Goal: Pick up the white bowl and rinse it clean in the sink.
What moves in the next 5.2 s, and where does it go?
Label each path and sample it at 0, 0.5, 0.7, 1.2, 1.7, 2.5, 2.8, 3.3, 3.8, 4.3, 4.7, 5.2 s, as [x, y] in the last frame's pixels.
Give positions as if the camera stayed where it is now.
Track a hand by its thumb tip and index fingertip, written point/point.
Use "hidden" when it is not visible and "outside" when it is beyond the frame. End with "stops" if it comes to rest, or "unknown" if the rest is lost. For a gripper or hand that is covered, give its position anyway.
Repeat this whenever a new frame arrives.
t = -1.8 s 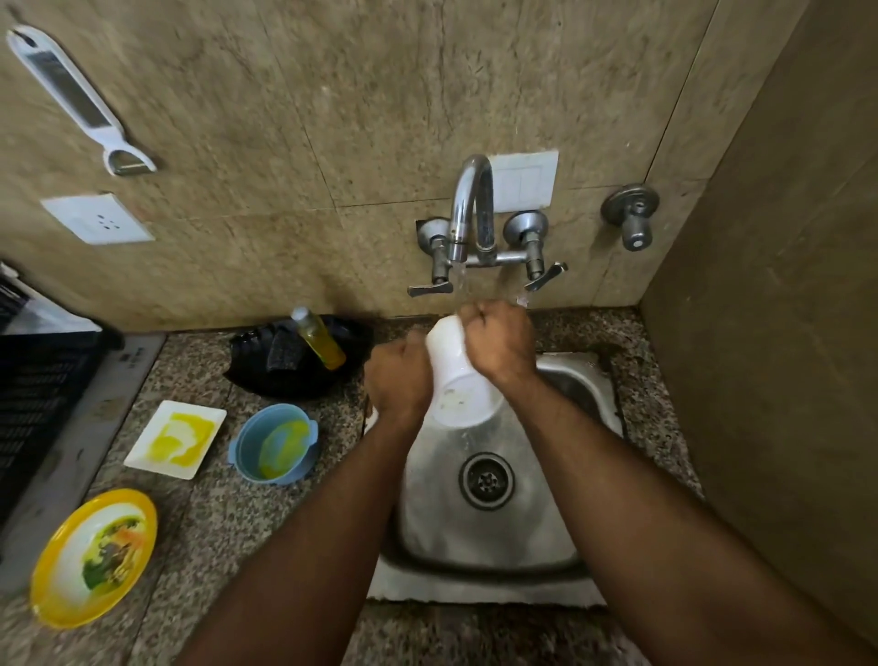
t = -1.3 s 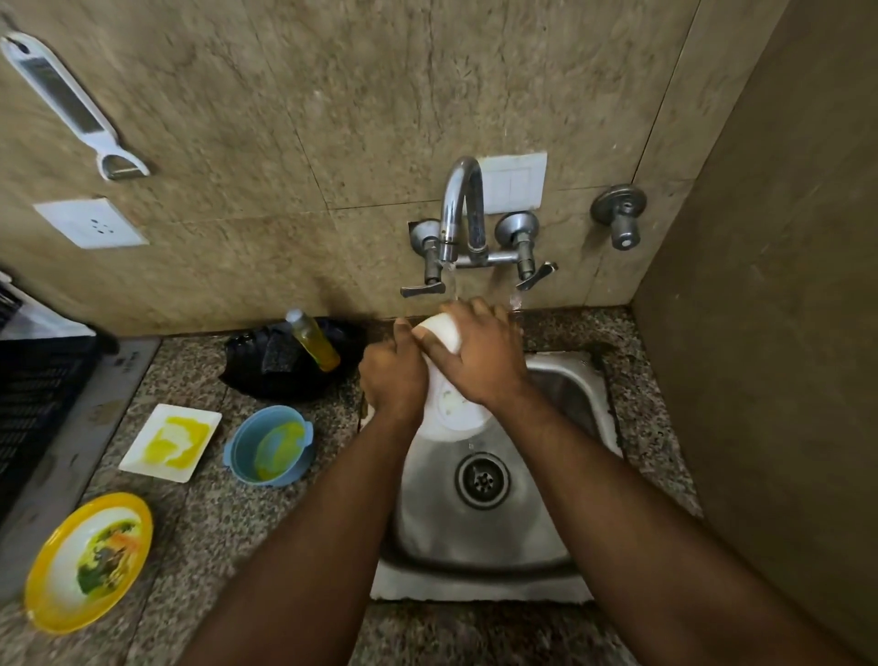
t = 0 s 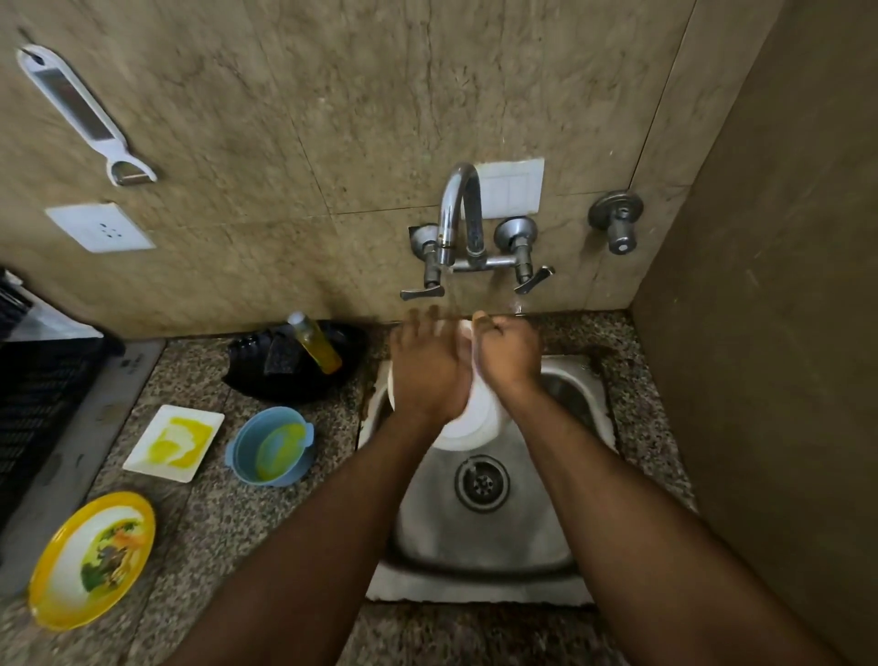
white bowl: [456, 398] [447, 398] [453, 398] [456, 390] [438, 391] [452, 373] [454, 387] [465, 395] [456, 359] [439, 364] [453, 370] [456, 366]
left hand: [461, 334]/[452, 314] [448, 317]/[439, 343] [437, 317]/[437, 345] [404, 335]/[427, 365] [376, 347]/[402, 373] [403, 343]/[417, 357] [471, 354]/[469, 318] [458, 323]/[463, 344] [398, 340]/[412, 354] [382, 354]/[401, 371] [393, 351]/[402, 362] [406, 331]/[454, 353]
right hand: [478, 314]/[473, 339] [464, 318]/[465, 343] [455, 320]/[468, 331] [485, 325]/[485, 328] [434, 323]/[452, 316] [468, 317]/[470, 339] [480, 322]/[463, 341] [463, 316]/[477, 357] [426, 385]/[430, 337] [433, 389]/[424, 351] [470, 331]/[475, 349] [477, 395]/[473, 358]

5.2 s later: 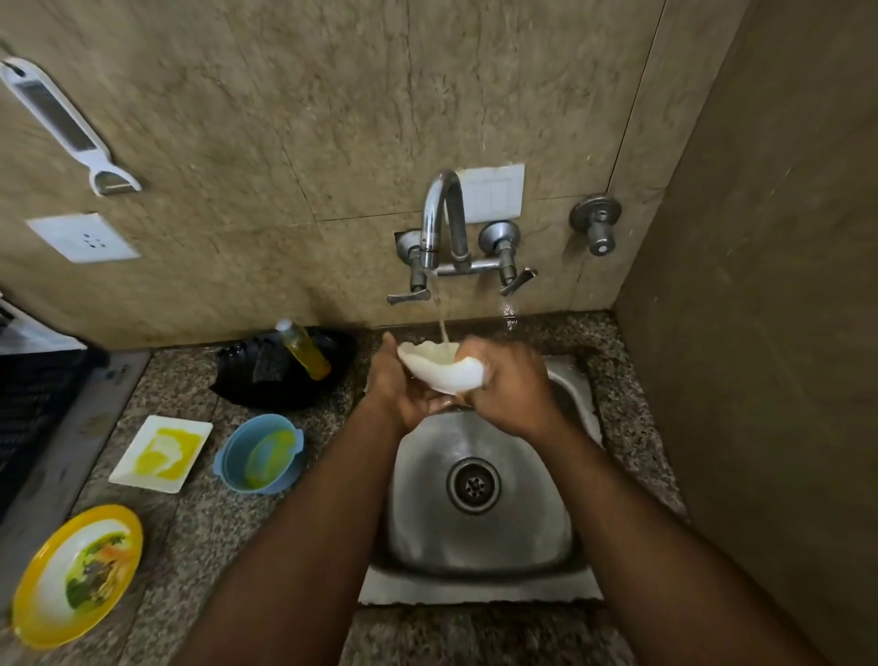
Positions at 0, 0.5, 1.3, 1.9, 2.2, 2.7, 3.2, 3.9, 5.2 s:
white bowl: [443, 368] [447, 357] [474, 395] [464, 378] [460, 362] [464, 339] [466, 355] [462, 380] [459, 417]
left hand: [393, 335]/[441, 356] [397, 340]/[409, 349] [440, 388]/[453, 396] [423, 356]/[429, 355] [417, 354]/[422, 341] [428, 364]/[427, 345] [427, 342]/[441, 346] [465, 393]/[450, 391] [457, 472]/[417, 383]
right hand: [464, 396]/[459, 360] [445, 434]/[429, 397] [517, 370]/[505, 343] [501, 324]/[515, 275] [509, 366]/[507, 356] [524, 324]/[506, 294] [520, 341]/[508, 302] [518, 365]/[501, 324] [499, 391]/[487, 390]

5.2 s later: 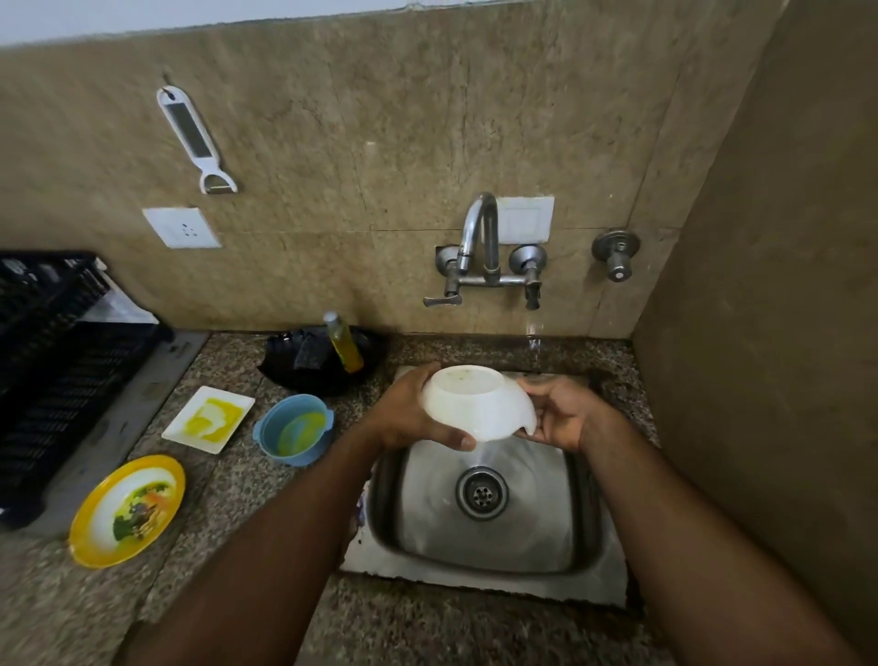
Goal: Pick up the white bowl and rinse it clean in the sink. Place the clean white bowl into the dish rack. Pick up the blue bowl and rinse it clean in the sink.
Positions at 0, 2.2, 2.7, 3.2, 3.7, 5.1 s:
white bowl: [477, 402] [108, 369] [92, 358] stops
blue plastic bowl: [294, 430] [294, 430] [294, 430] [295, 429] [351, 412] [437, 361]
left hand: [471, 444]/[444, 371] [14, 348]/[13, 309] [39, 354]/[38, 329] [255, 416]/[253, 413] [319, 391]/[318, 403] [413, 319]/[408, 334]
right hand: [515, 389]/[505, 389] [100, 339]/[117, 337] [105, 359]/[117, 353] [298, 416]/[309, 407] [379, 411]/[374, 402] [468, 358]/[457, 366]

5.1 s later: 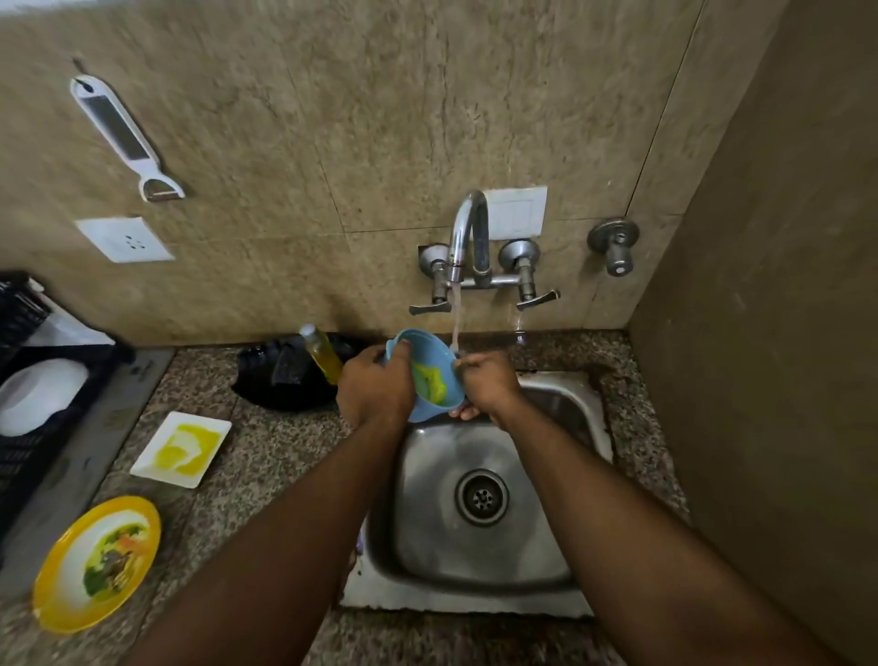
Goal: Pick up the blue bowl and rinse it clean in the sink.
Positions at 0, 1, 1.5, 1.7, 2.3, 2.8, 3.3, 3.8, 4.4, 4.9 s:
blue plastic bowl: [427, 375] [442, 401] [447, 400] [451, 400] [448, 405] [449, 412] [449, 406] [455, 397] [459, 405] [469, 410]
left hand: [398, 336]/[393, 351] [418, 382]/[437, 380] [430, 373]/[437, 371] [425, 389]/[425, 384] [423, 386]/[427, 385] [420, 386]/[427, 388] [429, 373]/[443, 376] [439, 381]/[451, 375] [443, 394]/[451, 384] [441, 381]/[449, 387]
right hand: [461, 370]/[450, 379] [450, 370]/[448, 374] [457, 363]/[457, 371] [454, 360]/[475, 377] [460, 371]/[457, 376] [465, 376]/[463, 382] [464, 369]/[460, 378] [469, 366]/[466, 371] [473, 364]/[488, 378] [475, 368]/[496, 383]

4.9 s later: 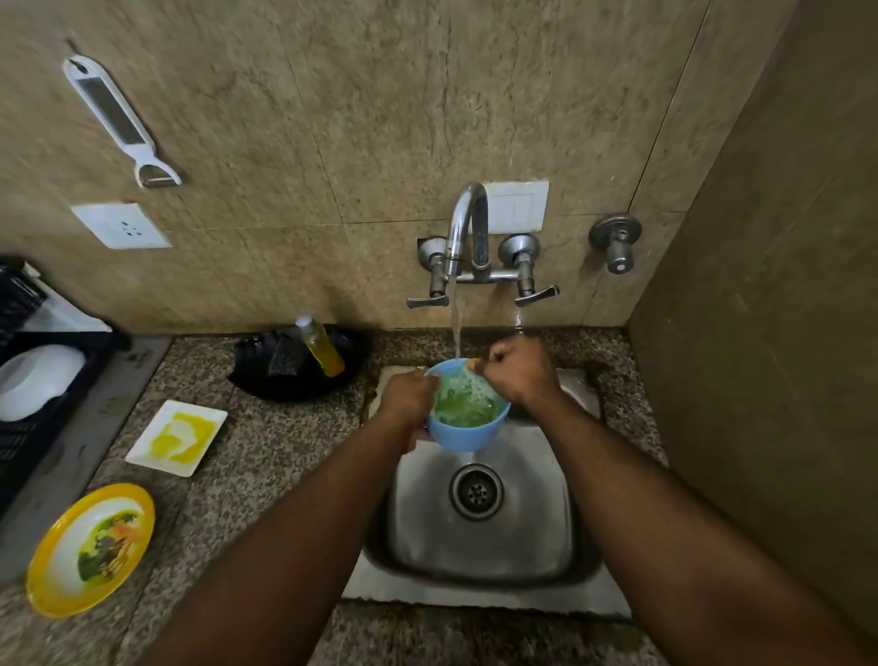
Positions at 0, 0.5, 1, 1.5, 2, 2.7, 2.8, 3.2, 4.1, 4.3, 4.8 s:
blue plastic bowl: [465, 405] [450, 369] [447, 387] [451, 432] [457, 411] [453, 389] [449, 381] [450, 384] [459, 393] stops
left hand: [437, 376]/[444, 381] [421, 381]/[430, 347] [424, 379]/[428, 361] [448, 385]/[439, 402] [433, 398]/[437, 399] [425, 380]/[433, 378] [426, 367]/[432, 370] [419, 381]/[422, 378] [431, 404]/[443, 393] [441, 383]/[440, 373] [432, 400]/[446, 385]
right hand: [471, 363]/[492, 378] [461, 426]/[450, 416] [471, 424]/[459, 411] [452, 475]/[447, 445] [484, 460]/[469, 444] [490, 418]/[478, 381] [489, 408]/[473, 370] [437, 432]/[462, 431] [484, 429]/[480, 385] [485, 407]/[485, 402] [471, 437]/[476, 389]

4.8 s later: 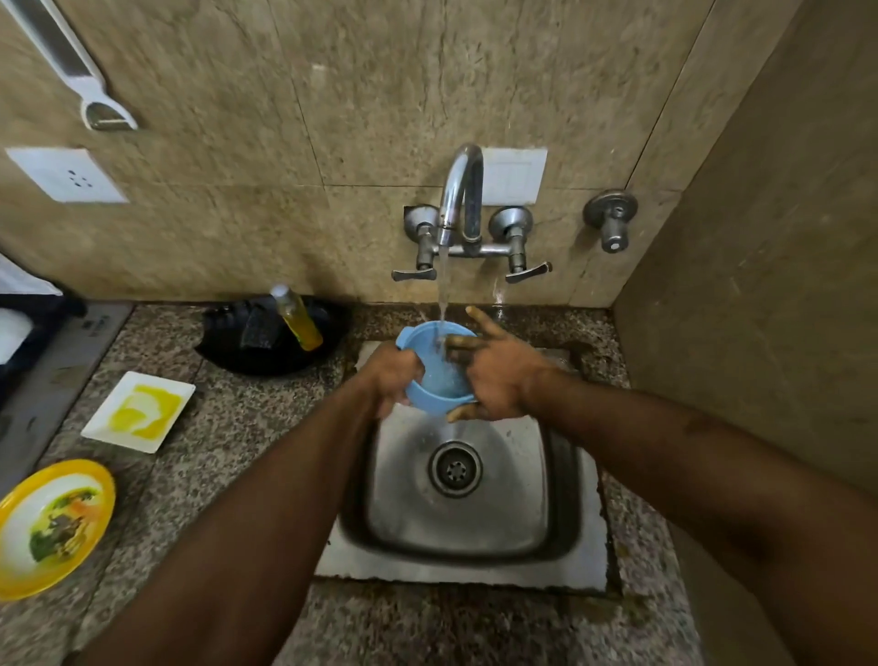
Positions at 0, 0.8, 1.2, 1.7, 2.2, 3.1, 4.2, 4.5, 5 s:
blue plastic bowl: [439, 368] [432, 356] [416, 361] [424, 379] [432, 384] [465, 370] [452, 364] [442, 389] [451, 380]
left hand: [416, 378]/[431, 362] [410, 352]/[409, 337] [390, 349]/[392, 338] [394, 376]/[407, 363] [452, 348]/[403, 362] [447, 340]/[456, 331] [429, 335]/[430, 338] [425, 376]/[434, 376] [423, 367]/[432, 375]
right hand: [455, 416]/[460, 368] [470, 367]/[470, 336] [437, 340]/[455, 363] [434, 338]/[451, 364] [461, 364]/[448, 366] [499, 351]/[493, 346] [420, 420]/[409, 404] [476, 402]/[459, 395] [426, 437]/[433, 419]

